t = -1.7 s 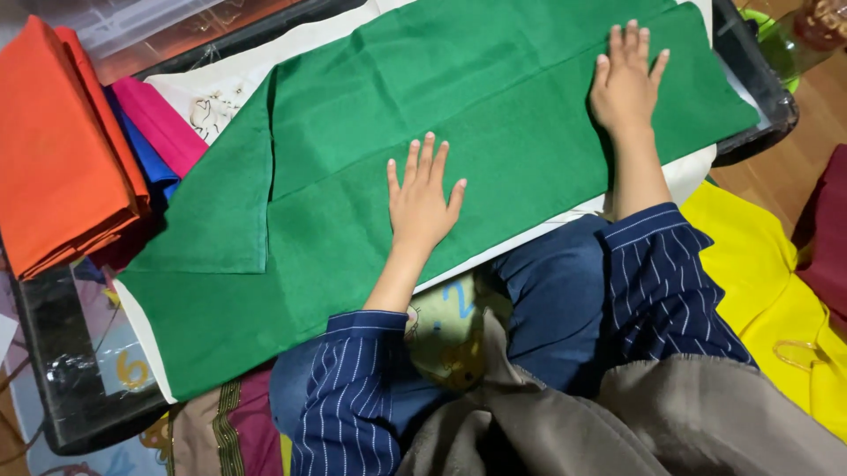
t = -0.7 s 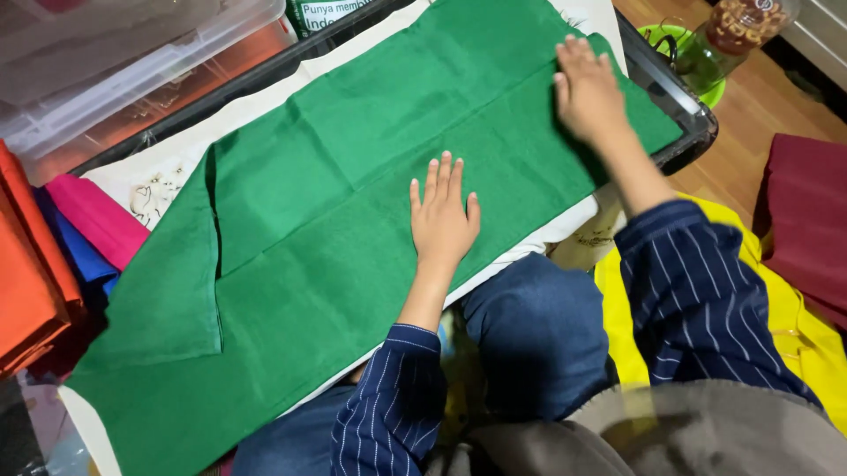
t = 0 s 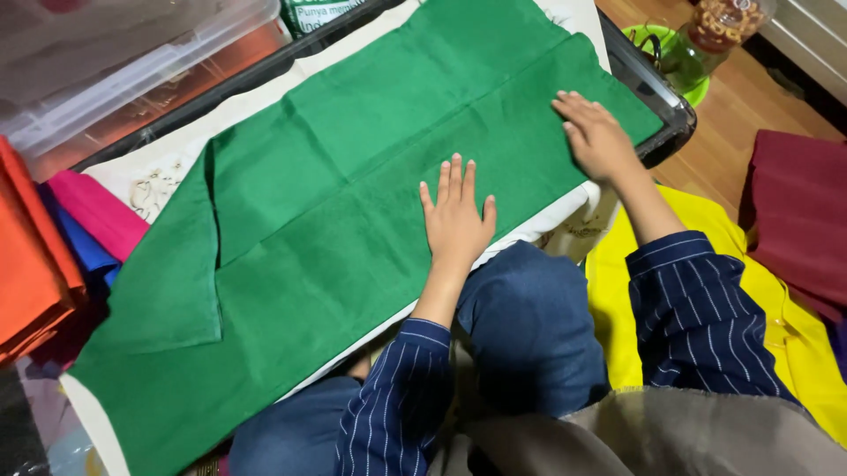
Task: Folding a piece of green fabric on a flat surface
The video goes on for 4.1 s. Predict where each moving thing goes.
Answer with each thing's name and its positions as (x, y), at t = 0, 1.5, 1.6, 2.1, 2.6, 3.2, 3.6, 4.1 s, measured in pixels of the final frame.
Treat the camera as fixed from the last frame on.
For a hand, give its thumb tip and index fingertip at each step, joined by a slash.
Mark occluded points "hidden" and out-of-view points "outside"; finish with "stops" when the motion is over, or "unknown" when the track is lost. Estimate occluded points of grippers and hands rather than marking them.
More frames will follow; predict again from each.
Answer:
green fabric: (363, 218) (363, 218) (363, 218) (363, 218) (363, 218) (363, 218) (362, 200) (358, 185)
left hand: (490, 202)/(471, 163) (485, 186)/(476, 156) (487, 187)/(477, 156) (492, 183)/(478, 151) (492, 185)/(478, 148) (459, 272)/(452, 233) (411, 251)/(408, 239) (375, 252)/(375, 240)
right hand: (567, 126)/(550, 102) (497, 169)/(488, 138) (512, 156)/(504, 126) (550, 93)/(554, 63) (502, 109)/(493, 86) (508, 170)/(494, 153) (448, 254)/(428, 215) (545, 163)/(527, 135)

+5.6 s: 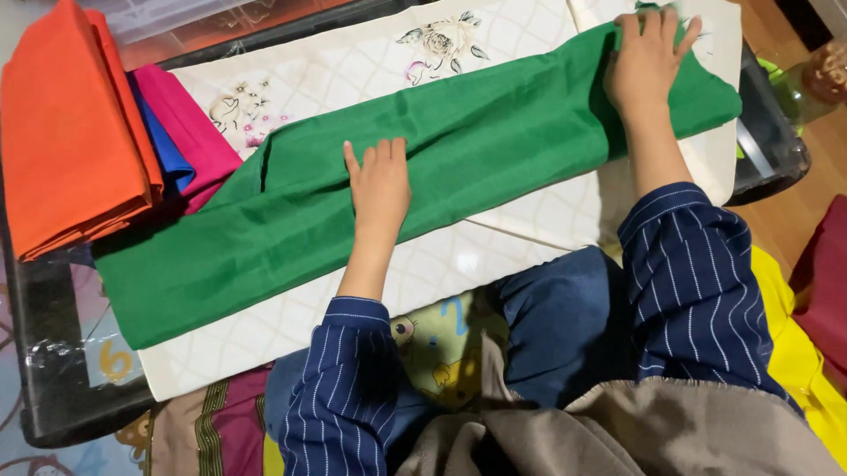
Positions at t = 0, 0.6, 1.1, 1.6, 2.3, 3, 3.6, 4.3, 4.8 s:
green fabric: (417, 161) (416, 164) (417, 151) (415, 151) (421, 205) (437, 217) (439, 212) (444, 217) (448, 240)
left hand: (394, 165)/(397, 144) (396, 155)/(393, 146) (388, 121)/(390, 106) (400, 233)/(385, 186) (376, 284)/(393, 233) (364, 191)/(357, 188) (370, 187)/(368, 179) (374, 192)/(366, 177) (522, 257)/(511, 212)
right hand: (623, 48)/(622, 19) (465, 194)/(475, 194) (447, 213)/(434, 180) (446, 204)/(426, 177) (484, 238)/(450, 229) (477, 207)/(469, 179) (491, 123)/(491, 116) (521, 108)/(522, 104) (527, 201)/(521, 163)

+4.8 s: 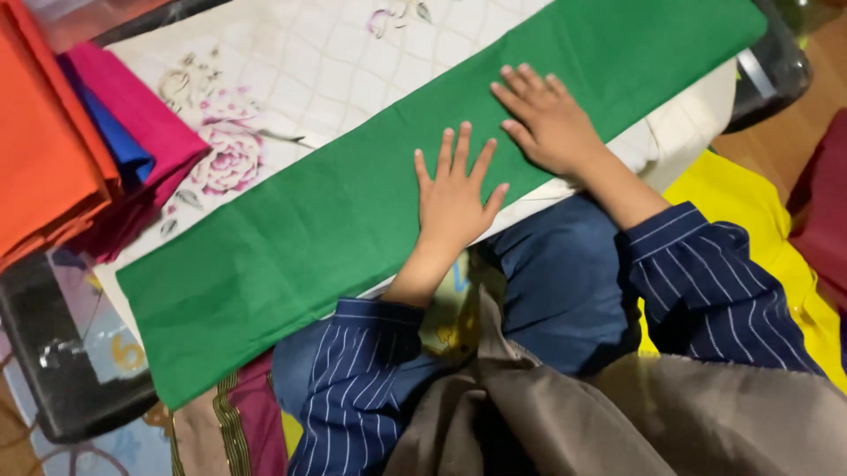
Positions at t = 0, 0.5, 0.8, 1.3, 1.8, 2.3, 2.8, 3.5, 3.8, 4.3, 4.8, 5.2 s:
green fabric: (430, 178) (429, 179) (418, 147) stops
left hand: (505, 186)/(490, 139) (523, 174)/(497, 133) (590, 75)/(588, 25) (599, 83)/(568, 25) (578, 90)/(562, 36) (589, 86)/(557, 32) (567, 95)/(554, 50) (461, 125)/(453, 82) (437, 123)/(399, 85) (395, 163)/(373, 135) (366, 160)/(330, 129) (356, 181)/(330, 151)
right hand: (506, 124)/(497, 83) (679, 37)/(685, 4) (601, 13)/outside outside (579, 61)/(571, 25) (660, 17)/outside (571, 60)/(570, 40) (465, 102)/(459, 55) (470, 92)/(465, 50) (384, 157)/(369, 115) (439, 87)/(431, 47) (351, 185)/(337, 145)

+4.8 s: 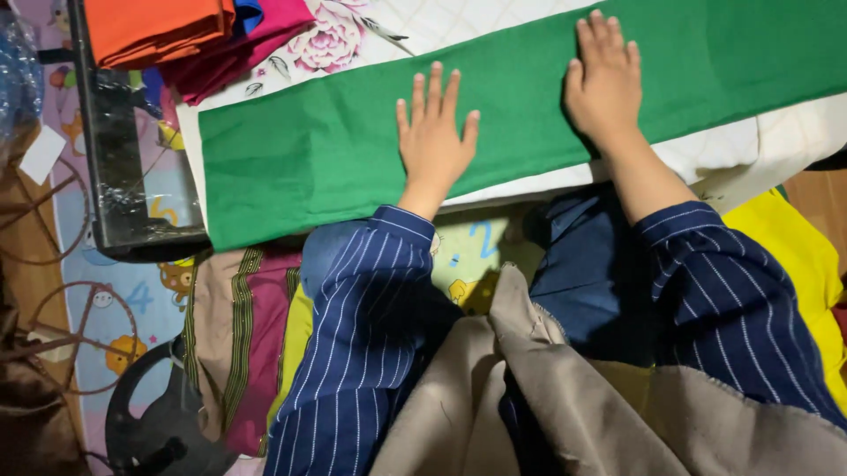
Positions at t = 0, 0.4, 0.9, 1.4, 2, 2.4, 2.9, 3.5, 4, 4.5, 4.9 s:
green fabric: (536, 99) (536, 99) (536, 99) (536, 99) (487, 114) (481, 112) (488, 112) (541, 85) stops
left hand: (474, 114)/(452, 71) (461, 131)/(448, 91) (371, 132)/(356, 93) (351, 123)/(335, 88) (219, 232)/(242, 225) (244, 200)/(249, 215) (282, 183)/(275, 190) (425, 193)/(420, 147) (379, 99)/(365, 105) (351, 70)/(347, 105) (344, 74)/(353, 64)
right hand: (576, 64)/(585, 20) (459, 130)/(460, 85) (476, 102)/(503, 57) (399, 134)/(396, 90) (380, 167)/(357, 130) (383, 214)/(353, 189) (380, 215)/(351, 193) (442, 92)/(453, 87) (420, 122)/(417, 90) (418, 116)/(417, 108) (431, 127)/(413, 96)

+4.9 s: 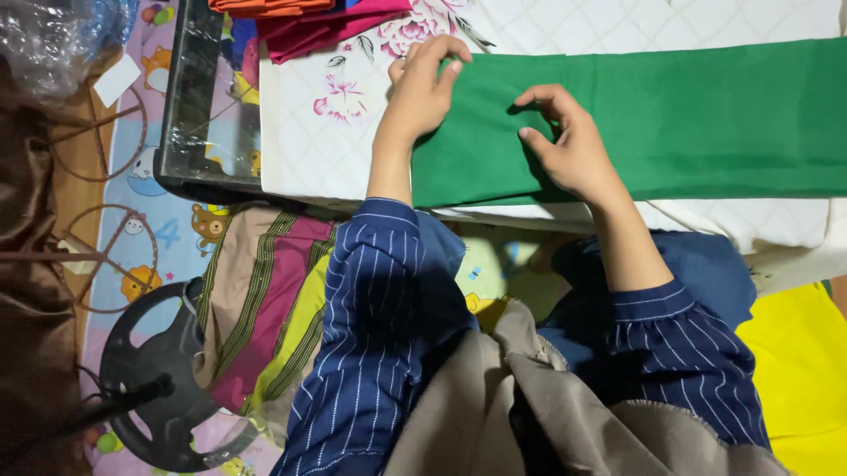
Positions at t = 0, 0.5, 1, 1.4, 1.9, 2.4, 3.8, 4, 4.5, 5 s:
green fabric: (648, 126) (649, 129) (639, 131) (650, 136) (650, 136) (675, 134) (715, 129) (714, 131) (722, 130) (735, 142)
left hand: (455, 69)/(467, 61) (419, 80)/(405, 61) (440, 94)/(416, 65) (540, 109)/(552, 87) (453, 103)/(435, 57) (468, 108)/(452, 79) (623, 101)/(595, 50) (643, 109)/(610, 56) (643, 147)/(663, 85) (643, 209)/(652, 131)
right hand: (527, 137)/(522, 104) (548, 138)/(553, 93) (523, 153)/(545, 115) (521, 157)/(545, 113) (515, 161)/(545, 118) (513, 157)/(537, 117) (613, 97)/(581, 90) (619, 95)/(583, 100) (667, 116)/(663, 103) (744, 133)/(765, 117)

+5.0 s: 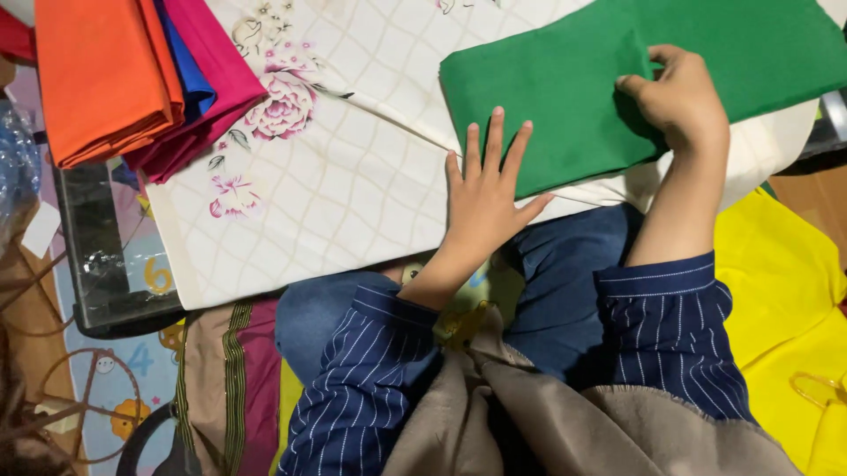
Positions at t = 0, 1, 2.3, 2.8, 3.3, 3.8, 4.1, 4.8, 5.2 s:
green fabric: (635, 82) (609, 106) (617, 111) (612, 113) (607, 114) (570, 128) (566, 128) (571, 126) (573, 121)
left hand: (551, 194)/(524, 124) (482, 213)/(494, 168) (464, 89)/(450, 67) (451, 136)/(426, 152) (460, 164)/(446, 118) (440, 239)/(412, 194) (420, 219)/(422, 211) (419, 214)/(420, 203) (454, 213)/(419, 211)
right hand: (625, 83)/(643, 59) (579, 112)/(577, 70) (589, 93)/(594, 107) (597, 95)/(604, 105) (583, 91)/(580, 98) (559, 103)/(572, 113) (537, 118)/(564, 131) (542, 118)/(566, 141) (537, 116)/(555, 109)

